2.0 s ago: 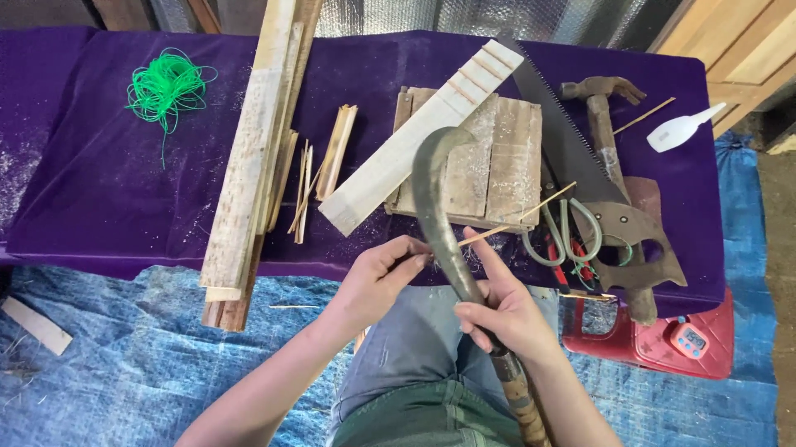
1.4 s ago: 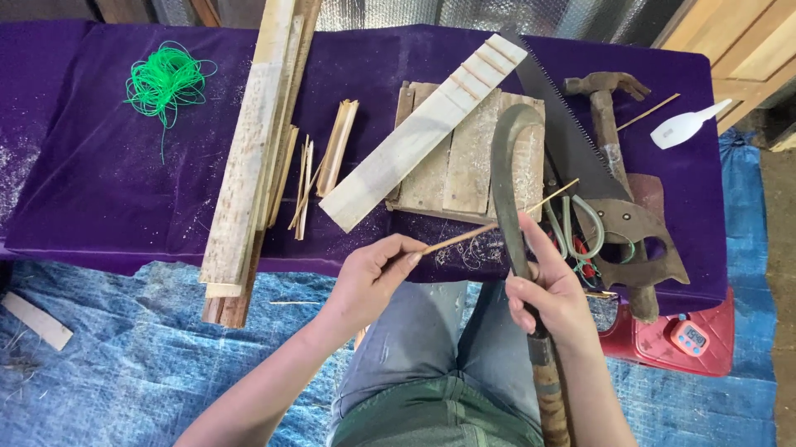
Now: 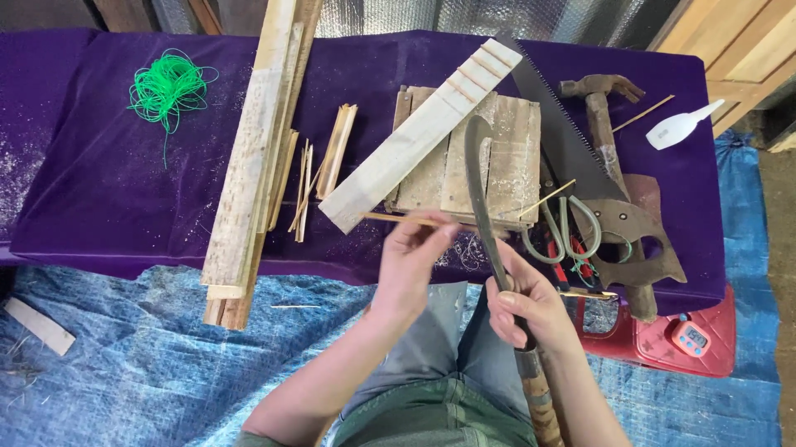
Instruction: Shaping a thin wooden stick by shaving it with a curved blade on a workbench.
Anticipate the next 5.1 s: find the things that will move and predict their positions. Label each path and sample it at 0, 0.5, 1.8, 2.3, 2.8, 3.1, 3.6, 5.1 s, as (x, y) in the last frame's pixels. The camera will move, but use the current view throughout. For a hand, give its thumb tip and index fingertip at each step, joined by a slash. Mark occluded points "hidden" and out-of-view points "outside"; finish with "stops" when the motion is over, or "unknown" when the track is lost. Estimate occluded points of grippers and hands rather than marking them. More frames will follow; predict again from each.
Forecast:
curved billhook knife with wooden handle: (502, 281) (533, 268) (470, 296) (511, 281) (453, 321) (462, 319) (496, 296) (486, 295)
thin wooden stick: (417, 220) (489, 247) (464, 252) (436, 257) (464, 261) (457, 268) (449, 250) (453, 250)
left hand: (457, 227)/(452, 217) (430, 269)/(438, 264) (413, 277)/(413, 292) (391, 287)/(392, 304) (416, 280)/(427, 301) (411, 292)/(393, 314) (409, 275)/(394, 300) (411, 270)/(427, 287)
right hand: (497, 298)/(485, 232) (527, 283)/(521, 217) (463, 321)/(466, 242) (507, 303)/(516, 233) (436, 343)/(445, 259) (445, 339)/(454, 259) (481, 320)/(500, 249) (472, 321)/(485, 246)

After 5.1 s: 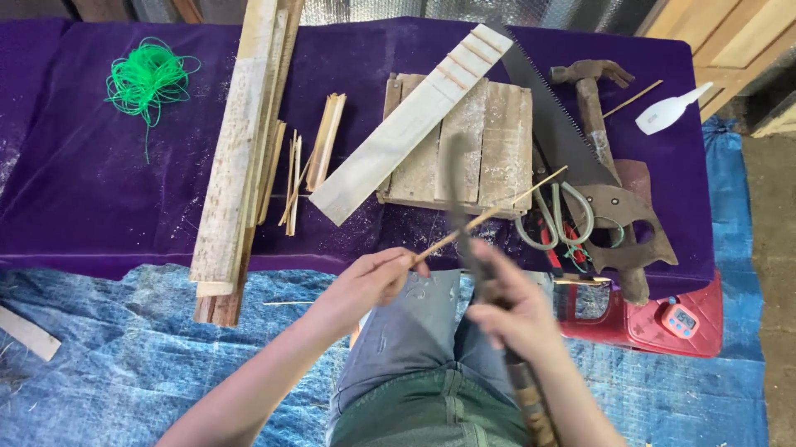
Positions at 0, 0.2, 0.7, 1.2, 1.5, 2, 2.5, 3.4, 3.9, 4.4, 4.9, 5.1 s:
curved billhook knife with wooden handle: (483, 283) (451, 305) (501, 277) (454, 303) (545, 266) (456, 292) (486, 275) (509, 269) (454, 297) (516, 267) (470, 283) (483, 282)
thin wooden stick: (448, 240) (467, 238) (440, 263) (470, 240) (411, 236) (458, 232) (448, 234) (441, 239) (457, 238) (433, 237) (441, 251) (445, 254)
left hand: (406, 261)/(423, 277) (425, 266)/(442, 255) (402, 287)/(410, 298) (420, 269)/(430, 274) (384, 266)/(393, 275) (426, 262)/(437, 265) (413, 264)/(426, 260) (404, 267)/(413, 263) (423, 252)/(431, 273) (394, 267)/(408, 269) (407, 276)/(424, 274) (403, 281)/(421, 278)
right hand: (469, 310)/(480, 235) (437, 323)/(445, 248) (487, 299)/(497, 227) (440, 329)/(448, 240) (528, 276)/(548, 200) (441, 313)/(452, 233) (472, 301)/(489, 226) (495, 290)/(507, 219) (440, 319)/(451, 235) (493, 287)/(502, 213) (460, 309)/(461, 234) (473, 303)/(472, 241)

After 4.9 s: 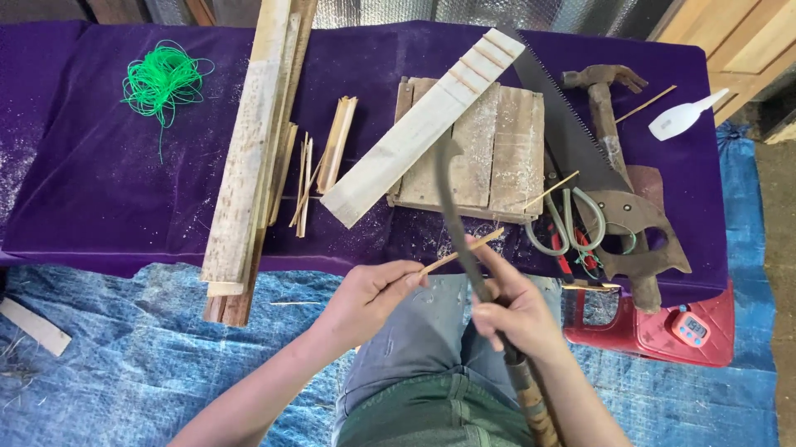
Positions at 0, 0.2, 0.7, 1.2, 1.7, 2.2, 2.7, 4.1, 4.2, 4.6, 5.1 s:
curved billhook knife with wooden handle: (481, 288) (494, 287) (472, 291) (513, 267) (483, 288) (499, 282) (488, 286) (513, 277) (486, 289) (486, 286) (518, 268)
thin wooden stick: (453, 256) (456, 258) (442, 253) (437, 257) (448, 239) (437, 238) (460, 254) (453, 246) (453, 245) (447, 250) (439, 244)
left hand: (418, 280)/(435, 278) (414, 285)/(432, 282) (402, 276)/(412, 265) (397, 283)/(404, 271) (407, 270)/(414, 259) (411, 253)/(431, 263) (417, 275)/(431, 286) (408, 273)/(423, 281) (411, 269)/(427, 276) (407, 272)/(424, 275) (392, 274)/(410, 278)
right hand: (471, 314)/(473, 239) (484, 308)/(484, 245) (458, 311)/(494, 227) (500, 275)/(514, 213) (468, 307)/(495, 220) (495, 298)/(503, 228) (479, 306)/(478, 244) (505, 296)/(527, 218) (476, 304)/(513, 219) (468, 300)/(489, 225) (505, 280)/(522, 221)

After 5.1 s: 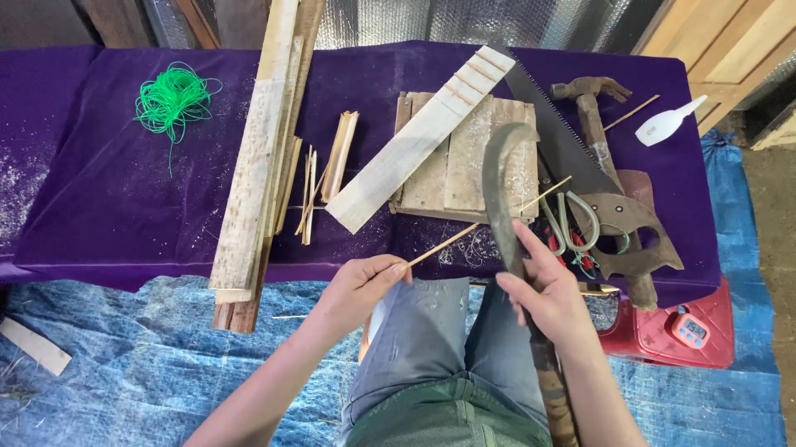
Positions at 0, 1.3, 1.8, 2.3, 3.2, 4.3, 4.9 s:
curved billhook knife with wooden handle: (515, 268) (549, 268) (464, 298) (495, 284) (530, 277) (525, 282) (513, 283)
thin wooden stick: (439, 247) (393, 253) (464, 247) (438, 246) (450, 246) (437, 226) (491, 242)
left hand: (395, 277)/(412, 281) (361, 276)/(381, 296) (422, 267)/(431, 293) (400, 276)/(415, 282) (416, 277)/(426, 278) (422, 230)/(416, 216) (436, 272)/(447, 266)
right hand: (503, 280)/(517, 223) (530, 281)/(545, 218) (455, 314)/(446, 249) (488, 304)/(494, 236) (525, 296)/(503, 227) (513, 310)/(497, 243) (505, 298)/(503, 231)

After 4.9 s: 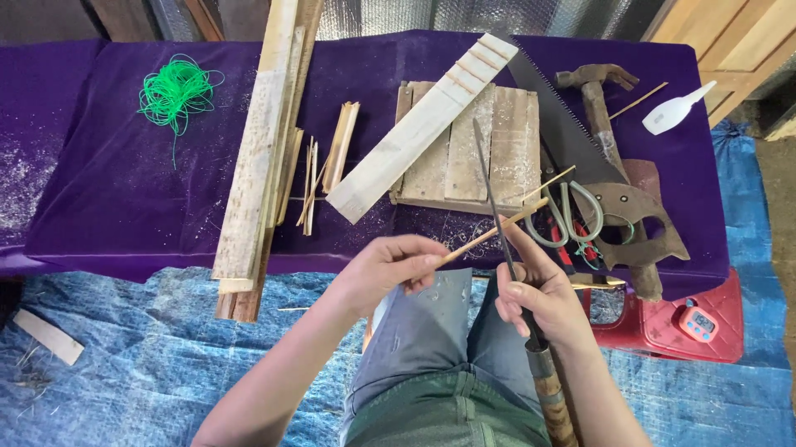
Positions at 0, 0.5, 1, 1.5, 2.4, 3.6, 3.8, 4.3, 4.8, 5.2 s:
curved billhook knife with wooden handle: (512, 273) (467, 289) (483, 280) (489, 280) (505, 269) (486, 278) (539, 256) (458, 295) (477, 283) (463, 275)
thin wooden stick: (491, 232) (479, 212) (472, 229) (462, 240) (445, 255) (497, 227) (453, 236) (470, 233) (438, 230) (464, 226)
left hand: (435, 262)/(447, 256) (443, 253)/(450, 252) (421, 265)/(432, 261) (412, 269)/(423, 266) (396, 283)/(409, 278) (450, 249)/(463, 243) (411, 258)/(428, 251) (421, 258)/(437, 262) (402, 255)/(420, 267) (423, 247)/(424, 271)
right hand: (505, 288)/(503, 221) (454, 311)/(464, 232) (474, 301)/(473, 219) (481, 300)/(482, 221) (499, 284)/(501, 211) (480, 292)/(479, 223) (533, 268)/(538, 202) (450, 312)/(446, 238) (472, 302)/(478, 221) (462, 295)/(449, 228)

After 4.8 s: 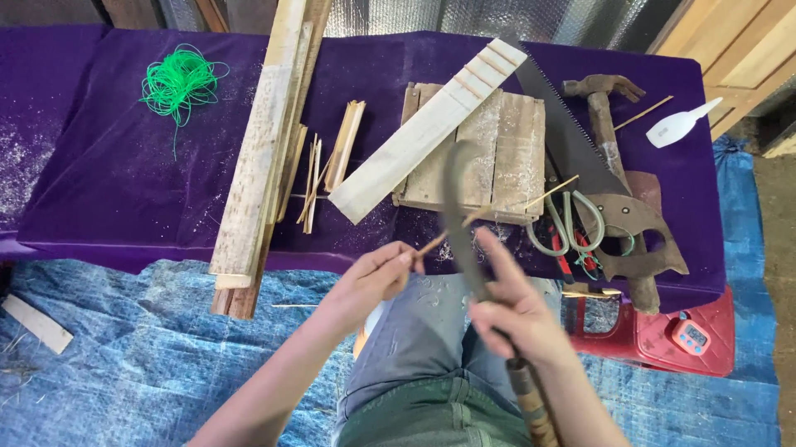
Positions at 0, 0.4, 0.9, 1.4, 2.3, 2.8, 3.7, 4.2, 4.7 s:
curved billhook knife with wooden handle: (480, 289) (466, 280) (474, 276) (452, 294) (494, 283) (566, 260) (472, 290) (459, 301) (549, 268)
thin wooden stick: (444, 235) (471, 232) (449, 247) (460, 229) (454, 239) (425, 262) (440, 264) (463, 237) (436, 247)
left hand: (406, 257)/(424, 271) (428, 250)/(428, 275) (413, 262)/(401, 291) (425, 241)/(415, 269) (417, 255)/(420, 281) (383, 277)/(383, 307) (405, 271)/(389, 299) (423, 255)/(424, 274) (397, 263)/(397, 291)
right hand: (474, 308)/(484, 227) (465, 300)/(454, 233) (468, 299)/(463, 235) (448, 313)/(449, 237) (488, 309)/(495, 233) (533, 291)/(535, 222) (468, 314)/(461, 250) (455, 323)/(456, 243) (538, 273)/(538, 203)

